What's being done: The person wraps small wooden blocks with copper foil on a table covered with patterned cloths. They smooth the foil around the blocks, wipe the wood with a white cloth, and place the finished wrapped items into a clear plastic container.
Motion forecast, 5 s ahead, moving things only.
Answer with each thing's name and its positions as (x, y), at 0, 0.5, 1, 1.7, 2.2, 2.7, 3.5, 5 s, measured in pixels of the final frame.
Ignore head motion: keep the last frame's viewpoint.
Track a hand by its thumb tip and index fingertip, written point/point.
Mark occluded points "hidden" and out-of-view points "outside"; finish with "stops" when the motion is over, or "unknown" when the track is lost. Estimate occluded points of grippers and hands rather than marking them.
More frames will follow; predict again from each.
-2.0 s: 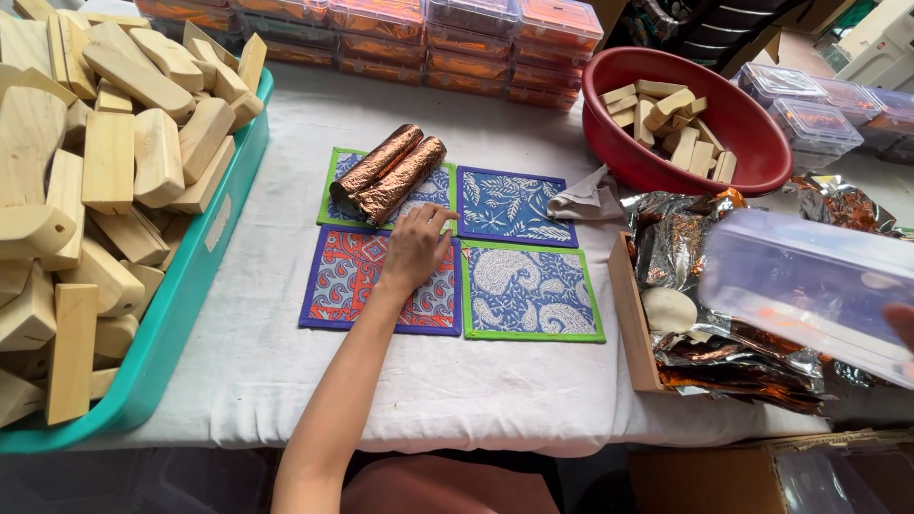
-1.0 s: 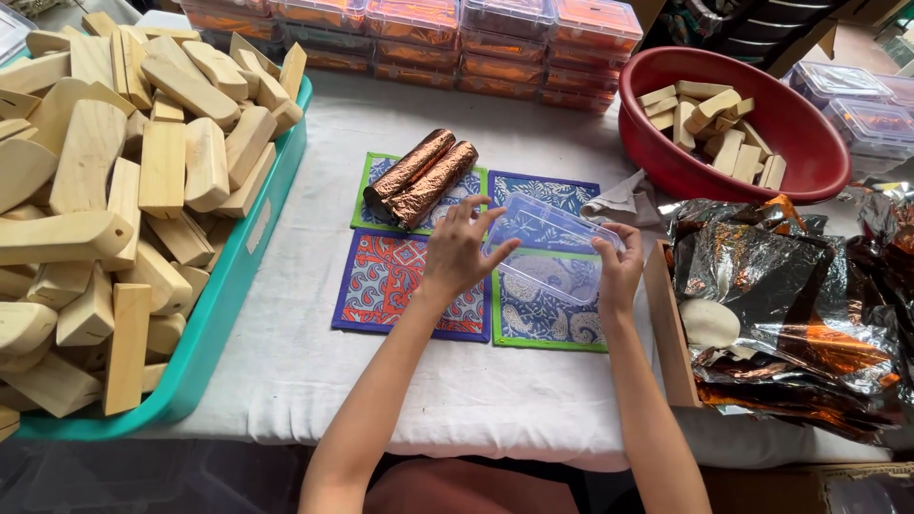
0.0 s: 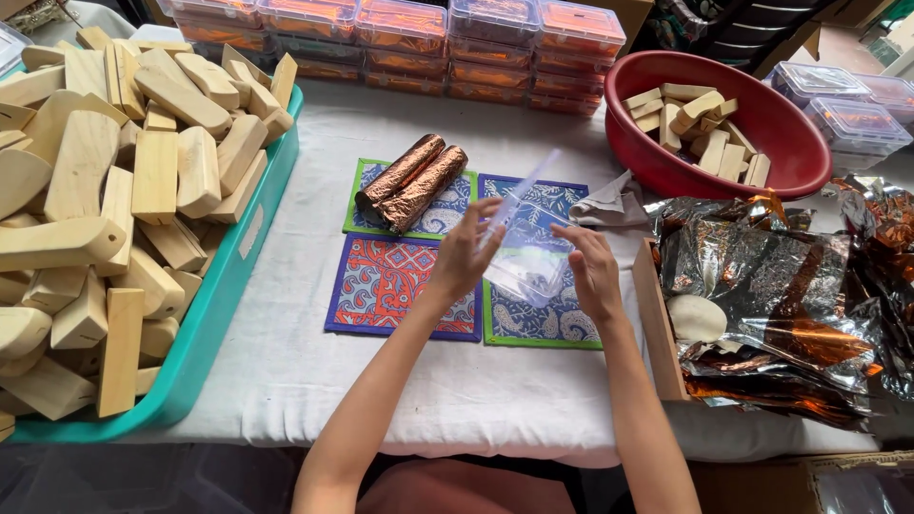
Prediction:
clear plastic container with hinged lid: (523, 248) (508, 229) (524, 223) (517, 219) (517, 192) (516, 209) (526, 216) (524, 212)
white wiping cloth: (608, 206) (608, 206) (608, 206) (569, 201) (525, 233) (519, 250) (498, 248) (499, 237)
left hand: (503, 229)/(495, 202) (450, 209)/(427, 205) (480, 241)/(486, 224) (481, 241)/(480, 219) (479, 243)/(474, 212) (479, 238)/(468, 207) (473, 235)/(468, 206) (470, 234)/(465, 213)
right hand: (572, 255)/(553, 227) (521, 285)/(534, 262) (590, 234)/(589, 226) (600, 169)/(617, 139) (555, 215)/(555, 180) (529, 259)/(525, 248) (497, 259)/(484, 255) (510, 258)/(497, 243)

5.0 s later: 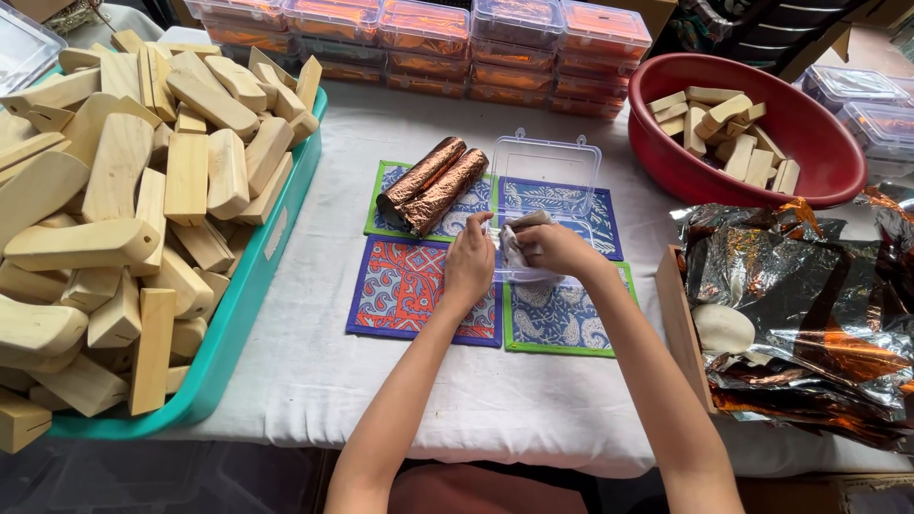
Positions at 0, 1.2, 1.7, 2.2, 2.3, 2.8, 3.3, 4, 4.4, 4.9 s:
white wiping cloth: (520, 240) (505, 244) (559, 248) (619, 206) stops
copper foil-wrapped block: (446, 190) (446, 190) (446, 190) (446, 190) (446, 190) (442, 186) (447, 177) (534, 198) (525, 206) (526, 242)
left hand: (489, 236)/(484, 215) (486, 230)/(478, 214) (484, 232)/(477, 218) (479, 232)/(471, 214) (478, 232)/(471, 213) (440, 204)/(441, 187) (453, 202)/(419, 173) (531, 226)/(505, 198) (539, 238)/(510, 200) (516, 235)/(513, 214)
right hand: (529, 261)/(516, 245) (506, 254)/(492, 244) (567, 252)/(553, 244) (607, 216)/(613, 197) (599, 223)/(607, 203) (598, 217)/(603, 201) (587, 218)/(591, 198) (551, 229)/(539, 213) (552, 234)/(546, 210) (555, 258)/(551, 227)

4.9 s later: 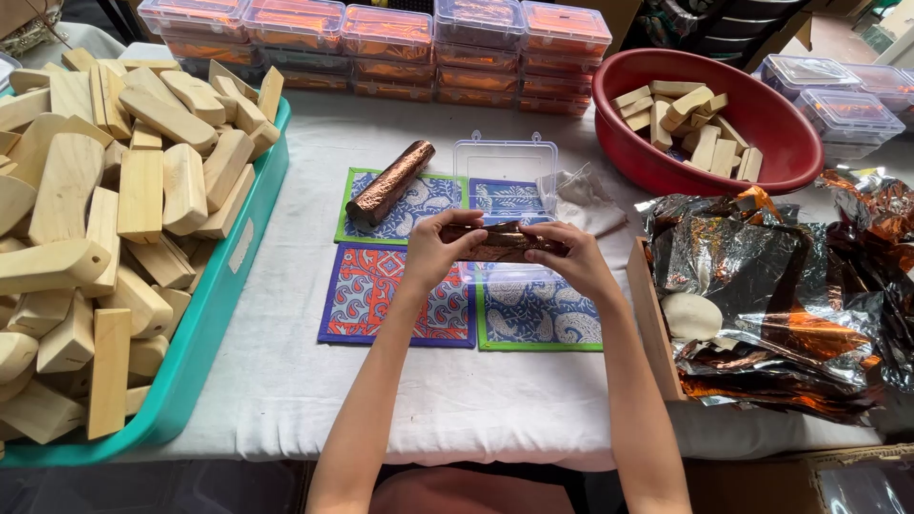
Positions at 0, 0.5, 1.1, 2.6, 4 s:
copper foil-wrapped block: (497, 243) (504, 249) (519, 254) (515, 259) (511, 264)
left hand: (486, 237)/(483, 215) (497, 248)/(490, 237) (508, 274)/(502, 243) (497, 284)/(482, 250) (477, 257)/(451, 210)
right hand: (527, 257)/(522, 226) (528, 257)/(525, 230) (546, 243)/(538, 235) (561, 257)/(548, 240) (536, 263)/(539, 250)

